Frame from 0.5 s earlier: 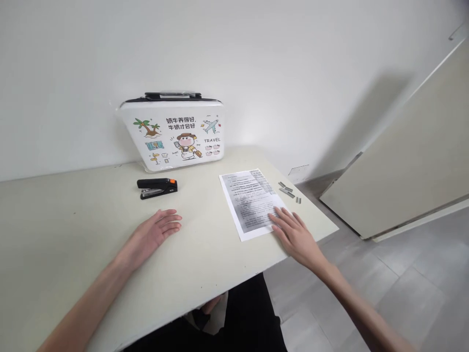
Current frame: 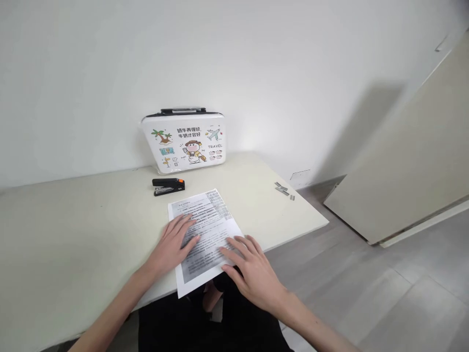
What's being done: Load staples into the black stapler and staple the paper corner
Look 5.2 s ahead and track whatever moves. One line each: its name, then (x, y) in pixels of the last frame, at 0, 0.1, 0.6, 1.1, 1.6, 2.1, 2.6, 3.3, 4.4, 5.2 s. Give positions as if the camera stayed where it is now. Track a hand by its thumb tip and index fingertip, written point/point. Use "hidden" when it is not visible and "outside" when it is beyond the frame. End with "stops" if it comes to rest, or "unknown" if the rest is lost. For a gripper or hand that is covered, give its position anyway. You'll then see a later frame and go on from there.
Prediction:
black stapler with orange button: (169, 186) (169, 186) (169, 186) (168, 188) (146, 195) (145, 195) (145, 195) (145, 195) (146, 197) (224, 221)
printed paper sheets: (207, 238) (199, 243) (161, 250) (157, 250) stops
small pile of staple strips: (284, 191) (284, 191) (284, 191) (284, 191) (284, 191) (280, 190) (247, 182) (172, 195) (180, 194) (180, 194)
left hand: (200, 237)/(199, 222) (191, 244)/(191, 226) (151, 255)/(150, 234) (171, 188)/(170, 181) (149, 194)/(151, 189) (155, 243)/(161, 222) (158, 245)/(163, 224) (158, 244)/(165, 226) (143, 197)/(141, 191) (218, 223)/(217, 217)
right hand: (226, 268)/(219, 250) (226, 271)/(217, 252) (254, 250)/(247, 241) (250, 249)/(240, 239) (251, 250)/(241, 238) (274, 203)/(292, 192) (240, 183)/(244, 179) (170, 188)/(168, 188) (240, 216)/(235, 215) (251, 205)/(244, 209)

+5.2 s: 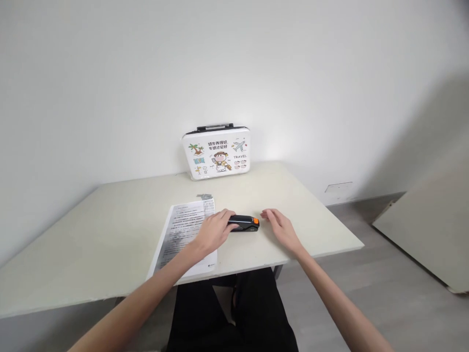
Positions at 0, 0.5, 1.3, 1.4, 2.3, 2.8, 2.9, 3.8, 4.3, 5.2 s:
black stapler with orange button: (243, 223) (252, 223) (252, 224) (252, 223) (252, 223) (253, 222) (253, 221) (253, 221) (253, 224) (251, 227)
printed paper sheets: (185, 237) (185, 237) (185, 237) (185, 237) (185, 237) (185, 237) (185, 237) (185, 237) (185, 237) (193, 243)
silver staple strip: hidden hidden hidden hidden (219, 206) (227, 220) (229, 221) (230, 223) hidden hidden
left hand: (237, 224)/(237, 219) (244, 232)/(242, 218) (218, 221)/(220, 217) (207, 203)/(208, 203) (216, 203)/(220, 212) (228, 220)/(231, 221) (229, 221)/(232, 222) (229, 224)/(232, 224) (241, 230)/(240, 226) (195, 274)/(216, 255)
right hand: (269, 212)/(262, 215) (267, 212)/(260, 216) (256, 226)/(255, 219) (257, 225)/(256, 218) (256, 225)/(257, 219) (257, 225)/(257, 218) (258, 225)/(257, 218) (257, 225)/(258, 217) (257, 227)/(258, 223) (254, 231)/(257, 226)

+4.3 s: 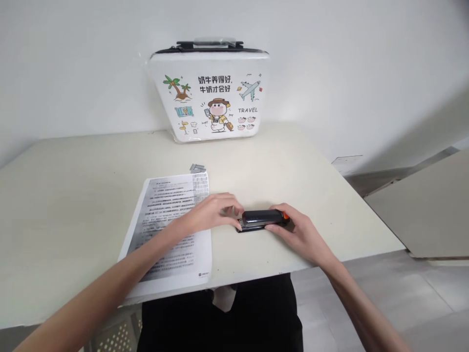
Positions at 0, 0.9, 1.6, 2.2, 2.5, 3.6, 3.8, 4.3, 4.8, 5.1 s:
black stapler with orange button: (262, 220) (259, 222) (257, 225) (248, 224) (245, 224) (243, 225) (243, 225) (259, 223) (275, 221) (307, 223)
printed paper sheets: (169, 232) (171, 244) (190, 240) (191, 240) (191, 240) (191, 240) (191, 240) (191, 240) (191, 240) (201, 243)
left hand: (245, 228)/(242, 220) (176, 291)/(208, 269) (220, 258)/(222, 209) (246, 238)/(247, 204) (248, 239)/(248, 201) (248, 239)/(248, 203) (248, 239)/(247, 204) (244, 240)/(242, 206) (222, 240)/(226, 206) (184, 271)/(194, 232)
right hand: (268, 224)/(268, 215) (264, 230)/(265, 218) (264, 200)/(258, 202) (234, 200)/(233, 201) (233, 202)/(232, 202) (232, 203)/(231, 204) (235, 206)/(232, 200) (230, 207)/(227, 199) (276, 228)/(277, 216) (307, 231)/(310, 220)

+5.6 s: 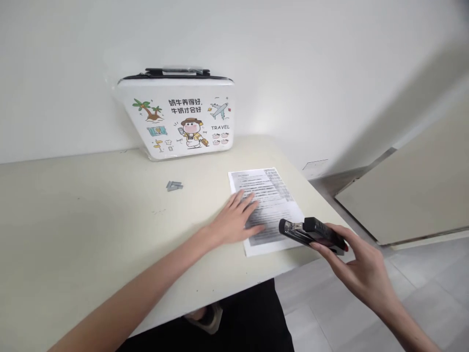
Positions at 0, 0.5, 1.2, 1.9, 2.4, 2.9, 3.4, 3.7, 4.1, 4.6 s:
black stapler with orange button: (314, 235) (266, 220) (200, 208) (192, 212) (192, 215) (198, 200) (151, 191) (137, 194) (137, 189) (137, 189)
printed paper sheets: (265, 208) (278, 201) stops
silver staple strip: hidden hidden hidden (172, 209) (167, 215) (163, 216) (160, 216) (158, 216) (176, 209) hidden
left hand: (267, 230)/(260, 203) (211, 211)/(215, 202) (150, 202)/(159, 203) (150, 199)/(165, 202) (156, 204)/(161, 210) (162, 218)/(168, 198) (140, 209)/(143, 217) (134, 209)/(144, 210) (156, 203)/(179, 200) (177, 205)/(212, 215)
right hand: (315, 241)/(320, 231) (266, 227)/(267, 215) (212, 195)/(207, 199) (204, 214)/(188, 216) (201, 218)/(185, 224) (193, 209)/(198, 201) (142, 200)/(151, 191) (135, 193)/(140, 187) (165, 216)/(164, 213) (220, 210)/(222, 211)

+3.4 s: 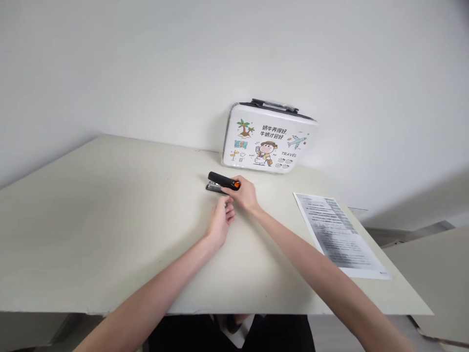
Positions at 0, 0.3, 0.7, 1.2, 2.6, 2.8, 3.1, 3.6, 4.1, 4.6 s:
printed paper sheets: (336, 233) (336, 233) (336, 233) (336, 233) (322, 242) (303, 257) (248, 267) (201, 256) (203, 246) (203, 246)
silver staple strip: (225, 207) (223, 207) (240, 206) hidden (357, 225) stops
left hand: (231, 196)/(230, 203) (219, 194)/(230, 198) (241, 195)/(258, 199) (268, 202)/(288, 221) (279, 222)/(280, 224) (282, 236)/(286, 232) (247, 245)/(252, 225) (201, 236)/(206, 227) (201, 233)/(204, 223) (201, 183)/(201, 178)
right hand: (222, 189)/(229, 184) (225, 182)/(226, 178) (246, 208)/(246, 205) (304, 219)/(302, 220) (330, 269)/(329, 241) (306, 287)/(306, 252) (248, 304)/(244, 263) (233, 195)/(232, 183) (260, 184)/(259, 183) (263, 188)/(260, 189)

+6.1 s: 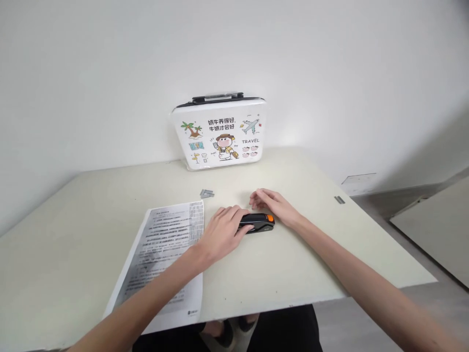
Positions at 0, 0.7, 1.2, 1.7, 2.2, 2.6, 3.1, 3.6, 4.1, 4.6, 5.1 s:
silver staple strip: hidden hidden hidden hidden (213, 202) (215, 214) (224, 221) (228, 228) (227, 229) (226, 230) hidden
left hand: (251, 225)/(251, 220) (236, 228)/(229, 231) (209, 200)/(207, 198) (212, 194)/(210, 196) (218, 204)/(217, 199) (219, 217)/(217, 213) (224, 224)/(226, 220) (227, 229)/(229, 229) (225, 231)/(225, 229) (224, 232)/(223, 231) (241, 229)/(232, 233)
right hand: (257, 190)/(252, 201) (254, 195)/(246, 206) (247, 205)/(245, 217) (247, 205)/(245, 216) (246, 206)/(245, 218) (246, 206)/(245, 219) (246, 205)/(245, 219) (247, 206)/(245, 219) (247, 206)/(245, 219) (245, 208)/(246, 216) (245, 208)/(246, 215)

